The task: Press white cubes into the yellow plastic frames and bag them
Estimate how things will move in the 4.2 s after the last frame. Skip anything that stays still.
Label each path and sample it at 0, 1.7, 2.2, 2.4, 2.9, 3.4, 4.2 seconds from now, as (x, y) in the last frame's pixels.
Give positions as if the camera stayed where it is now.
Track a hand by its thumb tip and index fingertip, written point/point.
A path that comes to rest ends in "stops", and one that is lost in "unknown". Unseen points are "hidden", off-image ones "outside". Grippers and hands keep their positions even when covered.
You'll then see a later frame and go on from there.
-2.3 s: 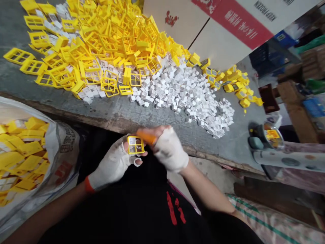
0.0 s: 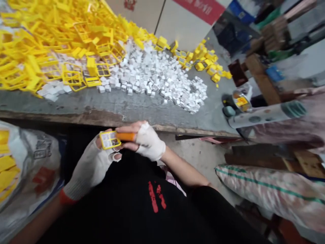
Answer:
yellow four-slot frame: (110, 140) hidden hidden (115, 110) (120, 138) (125, 147) (124, 160)
yellow box-shaped housing: hidden hidden hidden (179, 68) (161, 115) (133, 147) (121, 152)
small white cube: (112, 136) hidden hidden (117, 107) (122, 134) hidden hidden
small white cube: (114, 142) hidden hidden (119, 112) (123, 141) hidden hidden
right hand: (125, 138)/(119, 130) (191, 72)/(190, 68) unknown

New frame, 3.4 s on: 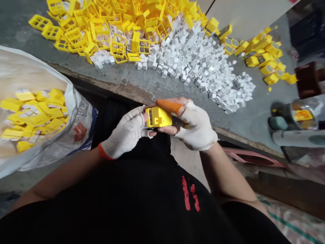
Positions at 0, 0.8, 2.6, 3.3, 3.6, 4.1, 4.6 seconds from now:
yellow four-slot frame: (151, 118) (150, 127) hidden hidden hidden hidden hidden
yellow box-shaped housing: (162, 117) (149, 119) hidden hidden hidden hidden hidden
yellow four-slot frame: (144, 47) (144, 47) (144, 47) (134, 46) (123, 100) (128, 113) (144, 109)
left hand: (152, 112)/(151, 110) (150, 127)/(154, 113) unknown
right hand: (157, 130)/(153, 107) (157, 124)/(152, 112) (172, 34)/(167, 32) (137, 46)/(133, 45) (119, 112)/(128, 109) (160, 82)/(164, 64) (179, 92)/(180, 88)

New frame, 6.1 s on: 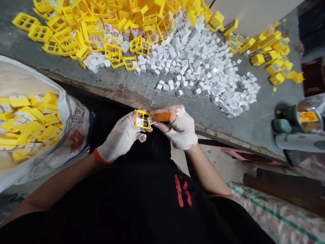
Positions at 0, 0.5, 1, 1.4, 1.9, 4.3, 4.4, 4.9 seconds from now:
yellow four-slot frame: (143, 120) (148, 128) (145, 119) (145, 124) (141, 119) (146, 101) (147, 112) (147, 128)
small white cube: (139, 122) (144, 129) (142, 121) (144, 128) (137, 122) (144, 104) (144, 115) (143, 131)
small white cube: (151, 120) (152, 127) (149, 116) (148, 120) (143, 116) (150, 97) (151, 109) (150, 126)
small white cube: hidden hidden (165, 112) (149, 127) (143, 123) (149, 104) (150, 115) (149, 133)
left hand: (143, 112)/(145, 114) (149, 120)/(151, 123) (142, 112)/(146, 114) (144, 119)/(143, 115) (138, 113)/(137, 114) (145, 99)/(144, 98) (148, 106)/(147, 105) (145, 122)/(148, 118)
right hand: (154, 120)/(148, 117) (166, 129)/(154, 123) (164, 112)/(162, 108) (149, 134)/(144, 128) (170, 92)/(168, 86) (185, 106)/(189, 100) (177, 110)/(186, 102) (181, 113)/(178, 98)

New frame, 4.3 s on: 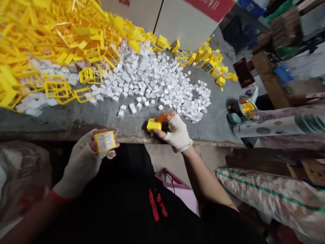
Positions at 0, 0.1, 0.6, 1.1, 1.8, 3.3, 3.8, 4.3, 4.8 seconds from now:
yellow four-slot frame: (105, 142) (109, 154) (110, 175) (112, 171) (112, 174) (114, 177) (116, 188) hidden hidden
yellow box-shaped housing: (154, 125) (156, 125) (150, 128) (123, 166) (122, 170) (119, 175) (113, 179) (51, 200) outside
small white cube: (102, 146) (105, 159) (106, 180) hidden hidden hidden hidden hidden hidden
small white cube: (108, 137) (112, 149) (113, 171) hidden hidden hidden hidden hidden hidden
small white cube: (109, 144) (112, 156) (114, 179) hidden hidden hidden hidden hidden hidden
left hand: (99, 145)/(104, 137) (105, 152)/(109, 143) (101, 175)/(111, 159) (110, 166)/(115, 156) (110, 172)/(118, 159) (116, 179)/(120, 158) (116, 188)/(114, 173) unknown
right hand: (150, 130)/(154, 121) (146, 134)/(153, 122) (150, 135)/(144, 122) (121, 187)/(118, 155) (121, 189)/(117, 159) (116, 192)/(114, 170) (116, 203)/(118, 169) unknown

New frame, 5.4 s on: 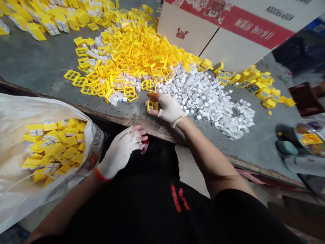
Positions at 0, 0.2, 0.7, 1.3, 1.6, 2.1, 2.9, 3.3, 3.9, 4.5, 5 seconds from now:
yellow four-slot frame: (152, 106) (157, 137) (133, 135) (144, 140) (145, 142) (151, 147) (155, 142) (152, 142) (154, 147) (153, 144) (152, 145)
small white cube: hidden hidden hidden (141, 143) (142, 145) (148, 149) (150, 144) (148, 144) (151, 149) (149, 146) (148, 147)
small white cube: hidden hidden hidden hidden hidden (162, 142) (157, 140) (155, 140) stops
small white cube: hidden hidden hidden hidden hidden hidden hidden (177, 118) (158, 150) (154, 147) (154, 149)
left hand: (137, 130)/(139, 128) (154, 129)/(158, 128) (130, 130)/(135, 128) (140, 135)/(143, 133) (142, 136)/(144, 133) (148, 139)/(152, 137) (153, 138)/(156, 137) (149, 134)/(153, 135) (152, 140)/(154, 137) (150, 137)/(152, 136) (149, 138)/(153, 138)
right hand: (148, 113)/(146, 97) (148, 144)/(149, 129) (151, 112)/(149, 109) (164, 125)/(159, 120) (164, 118)/(161, 118) (162, 146)/(160, 141) (180, 122)/(172, 116) (176, 120)/(174, 119) (166, 157)/(160, 151) (171, 116)/(172, 114) (183, 118)/(178, 112)

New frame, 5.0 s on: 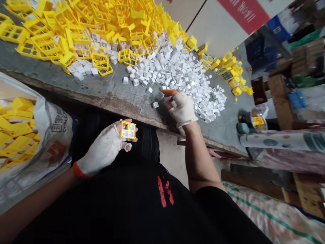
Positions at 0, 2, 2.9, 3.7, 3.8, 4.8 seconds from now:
yellow four-slot frame: (128, 130) (127, 111) (133, 132) (130, 138) (130, 140) (113, 156)
yellow box-shaped housing: hidden (185, 85) (153, 121) (139, 136) (139, 139) (119, 151)
small white cube: (124, 133) (124, 115) (130, 135) hidden hidden hidden
small white cube: (132, 127) (130, 109) (136, 128) hidden hidden hidden
small white cube: (131, 134) (130, 114) (137, 135) hidden hidden hidden
small white cube: (155, 104) (119, 113) (130, 125) hidden hidden hidden
left hand: (125, 123)/(130, 122) (125, 104)/(124, 104) (129, 125)/(133, 121) (130, 132)/(133, 127) (129, 133)/(134, 128) unknown
right hand: (163, 101)/(159, 96) (185, 78)/(182, 78) (149, 129)/(150, 108) (139, 151)/(133, 128) (139, 153)/(133, 130) (115, 148)/(108, 124)

